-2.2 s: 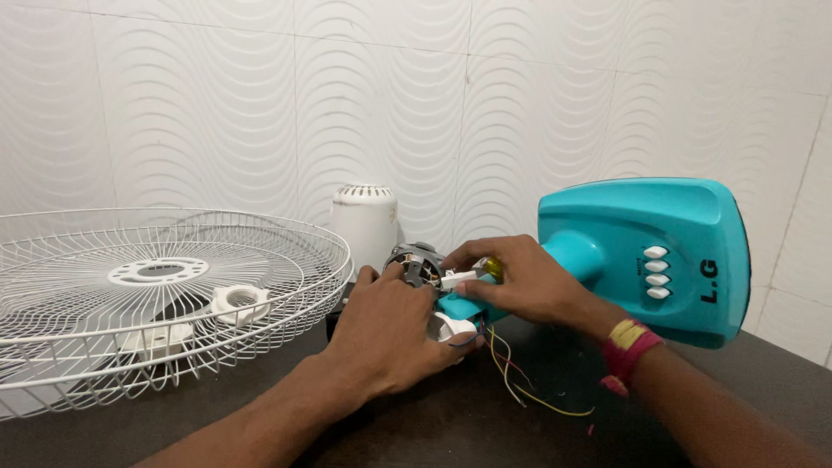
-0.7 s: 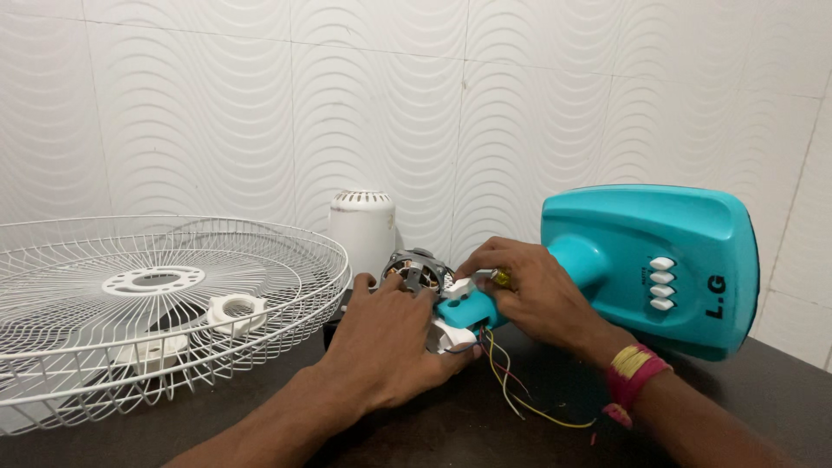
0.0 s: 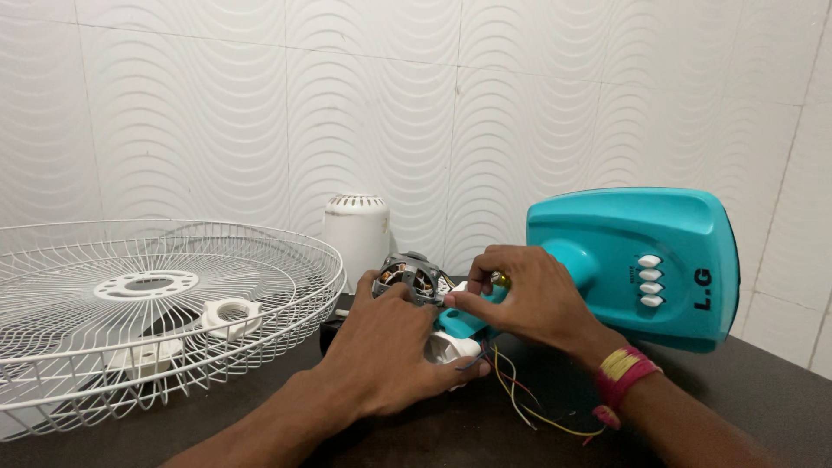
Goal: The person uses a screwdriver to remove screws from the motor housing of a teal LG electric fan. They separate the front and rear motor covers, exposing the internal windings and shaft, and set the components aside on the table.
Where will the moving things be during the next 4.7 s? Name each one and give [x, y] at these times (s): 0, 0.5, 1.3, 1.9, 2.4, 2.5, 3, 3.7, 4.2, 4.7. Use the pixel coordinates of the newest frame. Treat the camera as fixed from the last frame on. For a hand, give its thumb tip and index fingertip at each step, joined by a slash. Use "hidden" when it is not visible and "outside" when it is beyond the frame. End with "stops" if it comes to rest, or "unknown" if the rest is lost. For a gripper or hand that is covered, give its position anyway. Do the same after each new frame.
left hand: [485, 371]/[420, 342] [479, 368]/[428, 326] [460, 359]/[463, 301] [465, 355]/[438, 294] [468, 363]/[443, 313] [467, 364]/[447, 320] [471, 366]/[433, 299] [465, 345]/[441, 268] [467, 349]/[416, 322] [464, 352]/[424, 310]
right hand: [449, 301]/[481, 297] [460, 282]/[462, 277] [464, 280]/[463, 273] [470, 296]/[443, 277] [462, 280]/[460, 279] [458, 292]/[460, 285] [473, 281]/[463, 269] [450, 306]/[449, 276] [464, 289]/[457, 261] [462, 283]/[464, 274]

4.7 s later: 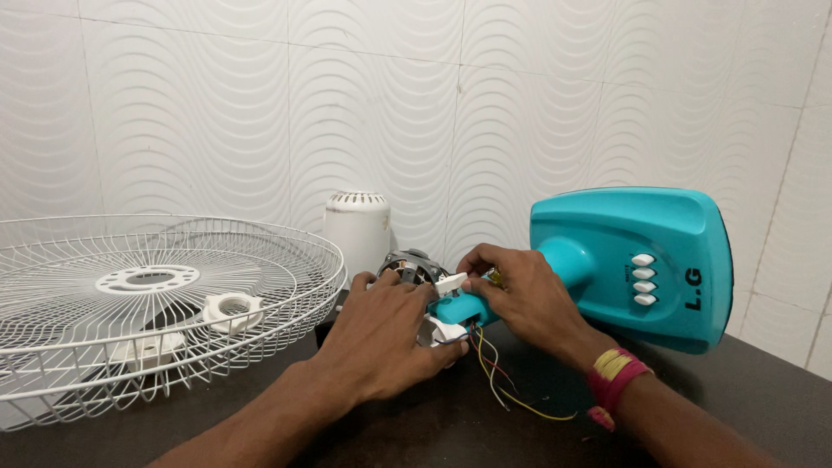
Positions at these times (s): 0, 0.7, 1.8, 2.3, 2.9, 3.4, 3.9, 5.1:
yellow-handled screwdriver: [497, 277] [501, 273] [481, 292] [481, 286] [492, 271] [489, 277] [491, 276] [486, 285]
left hand: [464, 350]/[425, 309] [461, 352]/[428, 304] [465, 355]/[442, 297] [467, 355]/[445, 298] [467, 353]/[437, 309] [470, 355]/[438, 316] [467, 356]/[443, 307] [472, 355]/[446, 308]
right hand: [463, 282]/[464, 273] [463, 280]/[471, 261] [458, 290]/[444, 248] [464, 293]/[456, 238] [440, 285]/[463, 261] [438, 291]/[452, 283] [465, 272]/[440, 263] [447, 288]/[443, 286]

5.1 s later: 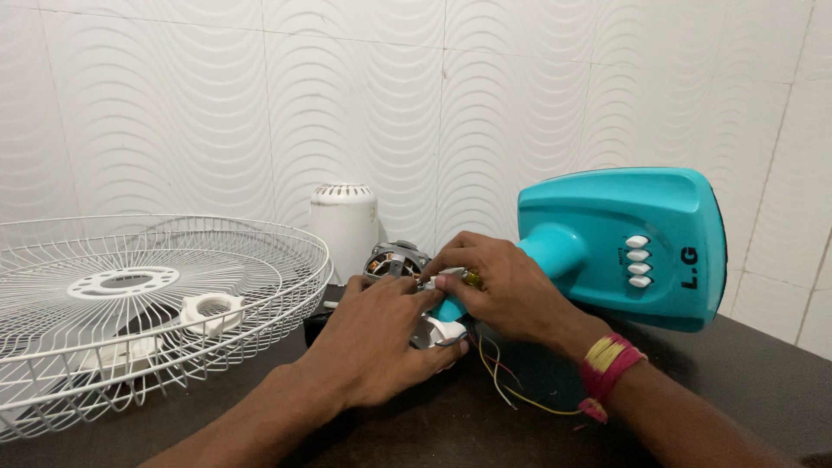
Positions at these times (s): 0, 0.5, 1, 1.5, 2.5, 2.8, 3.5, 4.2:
yellow-handled screwdriver: [473, 278] [466, 276] [462, 275] [466, 273] [499, 333] [532, 389] stops
left hand: [463, 350]/[437, 302] [461, 354]/[426, 288] [456, 350]/[417, 286] [445, 342]/[418, 308] [443, 341]/[425, 306] [444, 341]/[424, 299] [458, 349]/[433, 278] [453, 346]/[435, 299]
right hand: [436, 282]/[432, 280] [441, 283]/[428, 273] [435, 281]/[424, 271] [455, 281]/[432, 265] [448, 275]/[464, 268] [440, 277]/[467, 275] [443, 272]/[439, 266] [459, 262]/[456, 251]

